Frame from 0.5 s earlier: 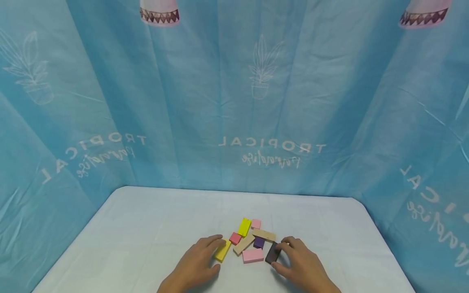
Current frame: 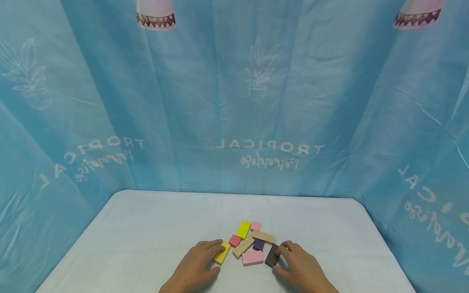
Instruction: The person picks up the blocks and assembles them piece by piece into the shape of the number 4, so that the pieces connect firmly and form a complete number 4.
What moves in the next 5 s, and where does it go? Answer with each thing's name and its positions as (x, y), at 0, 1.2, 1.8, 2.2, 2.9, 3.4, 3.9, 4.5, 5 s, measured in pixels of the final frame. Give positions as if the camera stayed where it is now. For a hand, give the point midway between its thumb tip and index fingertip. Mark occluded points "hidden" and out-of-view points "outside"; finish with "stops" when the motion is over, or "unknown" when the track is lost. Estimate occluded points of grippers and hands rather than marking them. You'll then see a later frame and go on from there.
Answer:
pale yellow rectangular block: (222, 253) (221, 253) (221, 256) (221, 260) (227, 263) (239, 274) (247, 285) (250, 287) (250, 288)
left hand: (219, 256) (219, 256) (220, 257) (221, 261) (228, 265) (239, 277) (246, 286) (249, 291) (248, 291)

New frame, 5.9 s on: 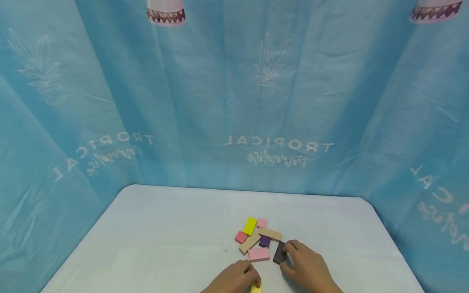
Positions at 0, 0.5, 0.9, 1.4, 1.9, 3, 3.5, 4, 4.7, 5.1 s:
left hand: (255, 288) (256, 292) (256, 292) (254, 292) (250, 272) (235, 242) (239, 235) stops

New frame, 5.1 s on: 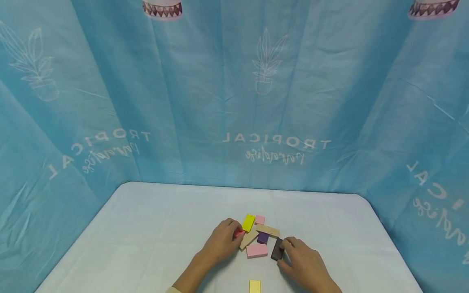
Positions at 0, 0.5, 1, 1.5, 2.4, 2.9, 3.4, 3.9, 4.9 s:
dark brown rectangular block: (277, 250) (277, 250) (278, 252) (275, 256) (262, 261) (259, 265) stops
right hand: (274, 256) (273, 256) (275, 257) (270, 259) (258, 266) (254, 270) (252, 271) (251, 269) (249, 273)

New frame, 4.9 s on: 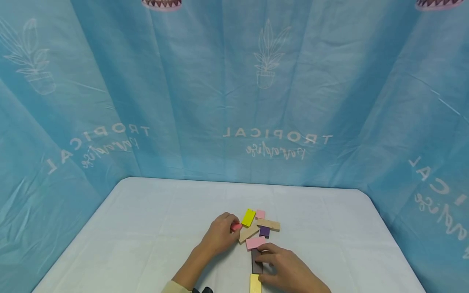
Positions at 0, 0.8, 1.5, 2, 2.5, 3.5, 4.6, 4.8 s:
small coral red square block: (237, 227) (237, 226) (237, 227) (234, 226) (233, 230) (241, 248) (247, 249) (248, 247)
left hand: (234, 226) (234, 226) (234, 226) (233, 224) (232, 227) (240, 248) (246, 249) (247, 247)
right hand: (250, 268) (250, 275) (249, 280) stops

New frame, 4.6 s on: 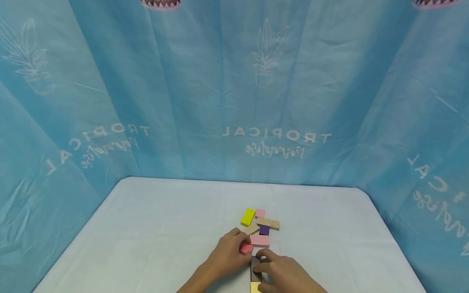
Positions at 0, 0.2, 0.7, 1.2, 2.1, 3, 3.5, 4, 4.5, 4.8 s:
left hand: (246, 248) (247, 245) (249, 244) (250, 246) (248, 247) (252, 238) stops

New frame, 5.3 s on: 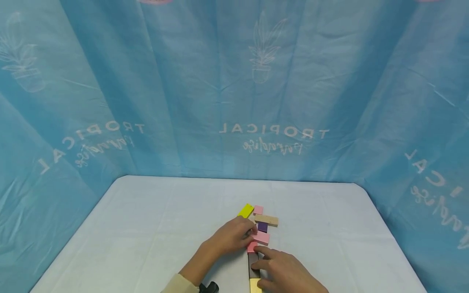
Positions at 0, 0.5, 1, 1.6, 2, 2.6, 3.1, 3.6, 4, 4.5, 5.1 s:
light pink rectangular block: (259, 238) (254, 236) (247, 238) (236, 243) (234, 247) (237, 247) stops
left hand: (250, 235) (244, 235) (238, 236) (227, 242) (226, 245) (228, 248) (232, 250) (245, 263) (252, 272) stops

